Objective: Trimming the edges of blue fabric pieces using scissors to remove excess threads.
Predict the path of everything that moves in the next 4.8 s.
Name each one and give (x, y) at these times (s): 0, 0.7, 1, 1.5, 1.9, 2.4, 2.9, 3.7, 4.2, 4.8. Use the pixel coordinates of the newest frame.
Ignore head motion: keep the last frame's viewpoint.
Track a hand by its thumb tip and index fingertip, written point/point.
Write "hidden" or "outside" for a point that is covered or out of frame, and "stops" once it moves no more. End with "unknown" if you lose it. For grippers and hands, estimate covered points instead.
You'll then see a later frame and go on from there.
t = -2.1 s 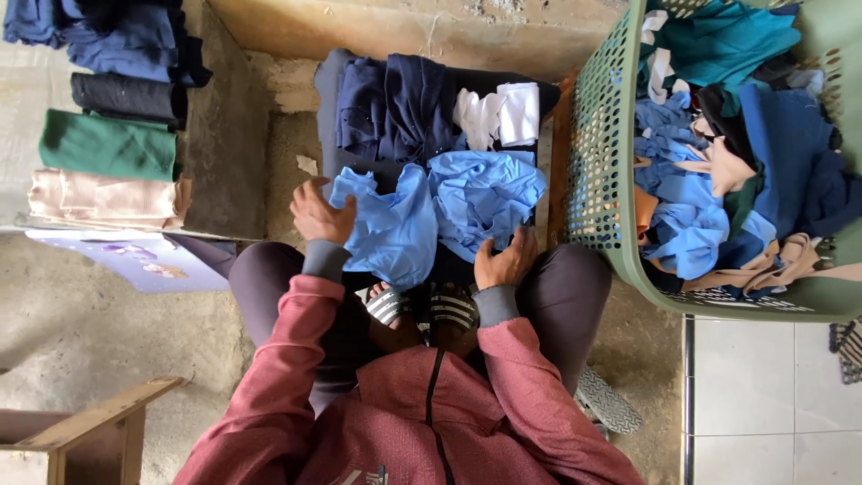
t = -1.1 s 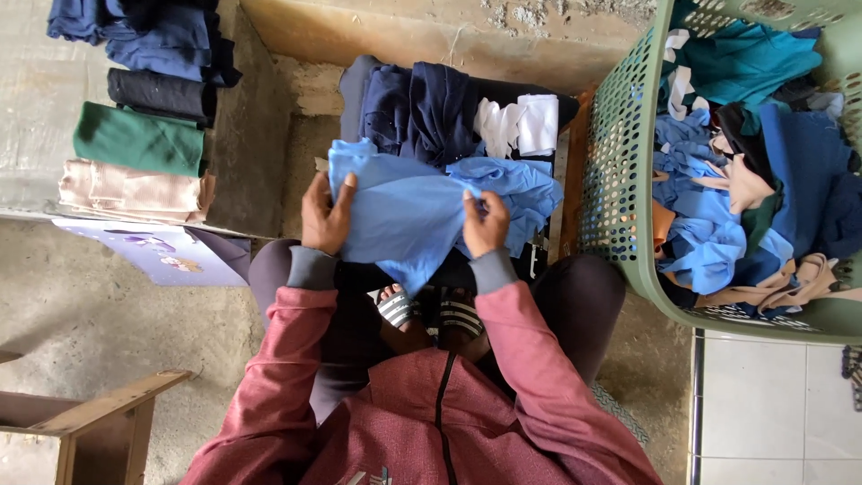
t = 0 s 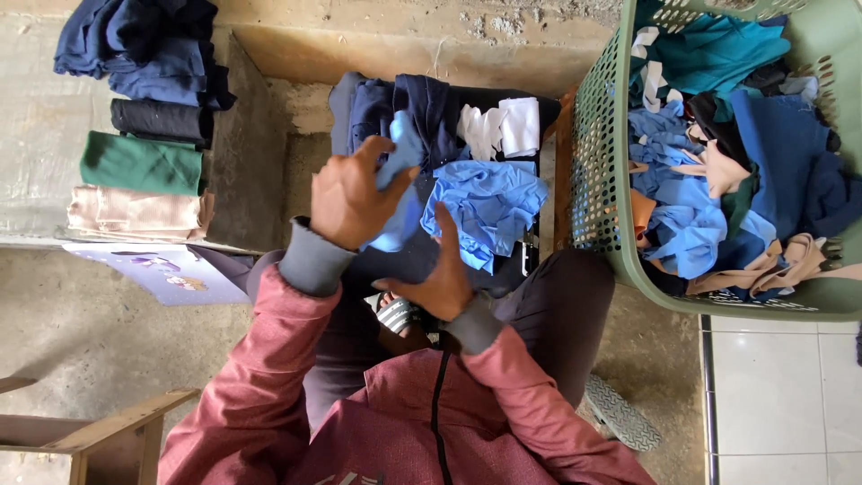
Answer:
smaller light blue fabric piece: (399, 189) (400, 203) (395, 222) (431, 253) (434, 221) (436, 222) (441, 205) (453, 202) (442, 220) (443, 243)
left hand: (412, 175)/(390, 153) (392, 163)/(389, 159) (412, 190)/(411, 184) (420, 236)/(424, 208) (388, 234)/(392, 174) (398, 198)/(396, 190) (403, 176)/(399, 165) (405, 177)/(410, 168) (415, 208)/(397, 154) (418, 213)/(413, 206)
right hand: (382, 279)/(440, 203) (437, 229)/(447, 201) (423, 248)/(450, 199) (454, 216)/(456, 193) (480, 202)/(485, 190) (474, 199)/(476, 191) (498, 193)/(498, 178) (517, 184)/(521, 176) (486, 197)/(491, 181) (489, 208)/(480, 212)

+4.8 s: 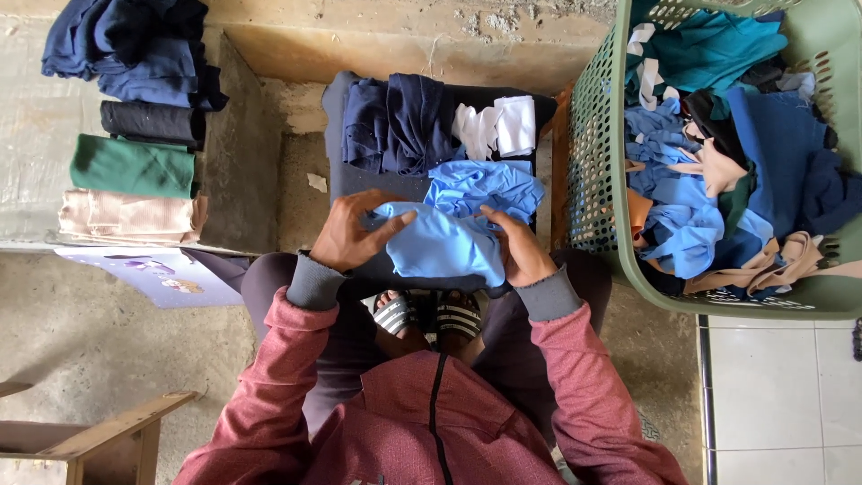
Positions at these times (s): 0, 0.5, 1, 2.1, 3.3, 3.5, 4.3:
smaller light blue fabric piece: (439, 245) (432, 243) (451, 237) (421, 248) (423, 213) (426, 225) (407, 233)
left hand: (413, 216)/(408, 208) (384, 197)/(399, 196) (436, 272)/(422, 206) (395, 221)/(398, 235) (401, 193)/(403, 188) (411, 200)/(416, 189) (406, 215)/(411, 211)
right hand: (485, 208)/(476, 212) (457, 236)/(471, 214) (467, 204)/(477, 183) (448, 248)/(446, 223) (408, 305)/(409, 298) (440, 249)/(449, 224) (448, 246)/(464, 213)

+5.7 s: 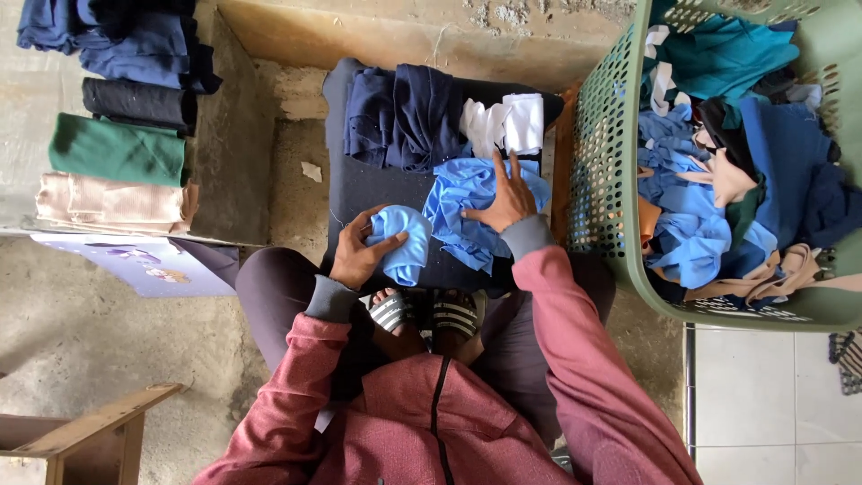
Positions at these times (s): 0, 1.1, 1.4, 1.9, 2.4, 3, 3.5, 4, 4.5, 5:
smaller light blue fabric piece: (401, 240) (462, 159) (483, 184) (487, 183) (485, 181) (485, 181) hidden hidden hidden hidden
larger ragged light blue fabric piece: (477, 209) (448, 228) (459, 265) (451, 247) (467, 225) (441, 259) (442, 267) (440, 228) (479, 243) (461, 212)
left hand: (405, 237)/(387, 205) (461, 157)/(444, 134) (482, 173)/(462, 155) (480, 179)/(464, 177) (432, 201)/(433, 195) (387, 197)/(390, 202) (332, 149)/(335, 156) (403, 171)/(381, 133) (454, 202)/(465, 168) (422, 171)/(422, 140)
right hand: (462, 212)/(495, 150) (444, 241)/(456, 222) (427, 275)/(431, 256) (433, 277)/(441, 280) (457, 252)/(459, 224) (455, 298)/(448, 262) (520, 196)/(512, 200) (512, 188)/(494, 211) (484, 188)/(463, 176) (459, 167)/(463, 167)

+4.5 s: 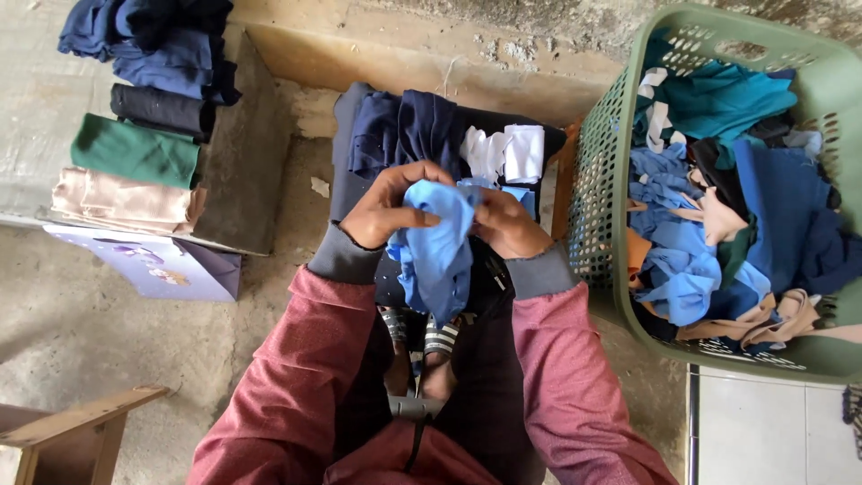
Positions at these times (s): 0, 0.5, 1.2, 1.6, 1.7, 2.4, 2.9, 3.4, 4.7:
larger ragged light blue fabric piece: (435, 245) (422, 231) (435, 245) (436, 247) (435, 248) (441, 247) (441, 241) (440, 247) (436, 225)
left hand: (437, 216)/(451, 185) (410, 185)/(410, 155) (451, 197)/(444, 210) (450, 195)/(457, 191) (453, 202)/(460, 198) (456, 217)/(454, 209) (453, 200)/(449, 193) (460, 177)/(453, 182) (440, 143)/(442, 156)
right hand: (472, 207)/(453, 195) (446, 185)/(451, 184) (474, 200)/(471, 191) (500, 186)/(471, 182) (493, 191)/(463, 190) (495, 193)/(513, 176) (515, 182)/(535, 188) (491, 196)/(502, 196) (436, 228)/(444, 233)

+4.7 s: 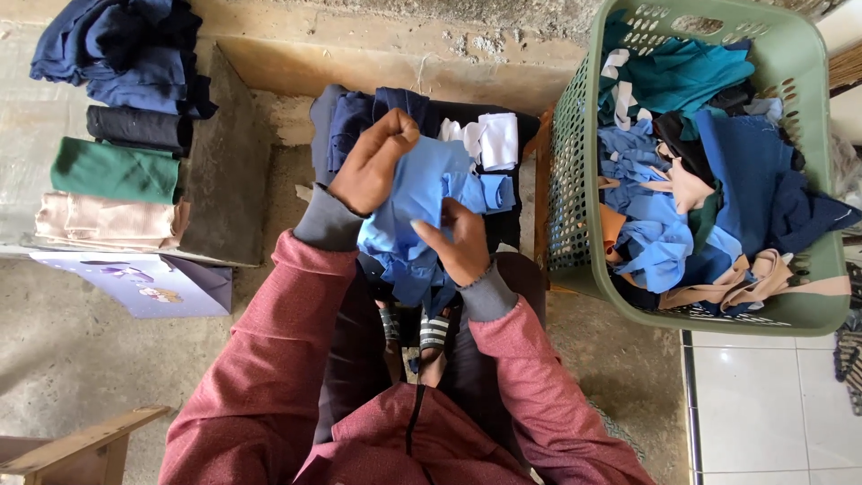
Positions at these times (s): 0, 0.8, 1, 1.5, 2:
larger ragged light blue fabric piece: (415, 213) (393, 188) (395, 184) (409, 204) (422, 251)
left hand: (411, 132)/(415, 146) (318, 86)/(321, 104) (308, 88)/(305, 108) (353, 137)/(339, 107) (439, 237)/(435, 232)
right hand: (415, 216)/(424, 222) (473, 189)/(469, 192) (489, 173)/(487, 192) (477, 163)/(474, 175) (425, 240)/(425, 217)

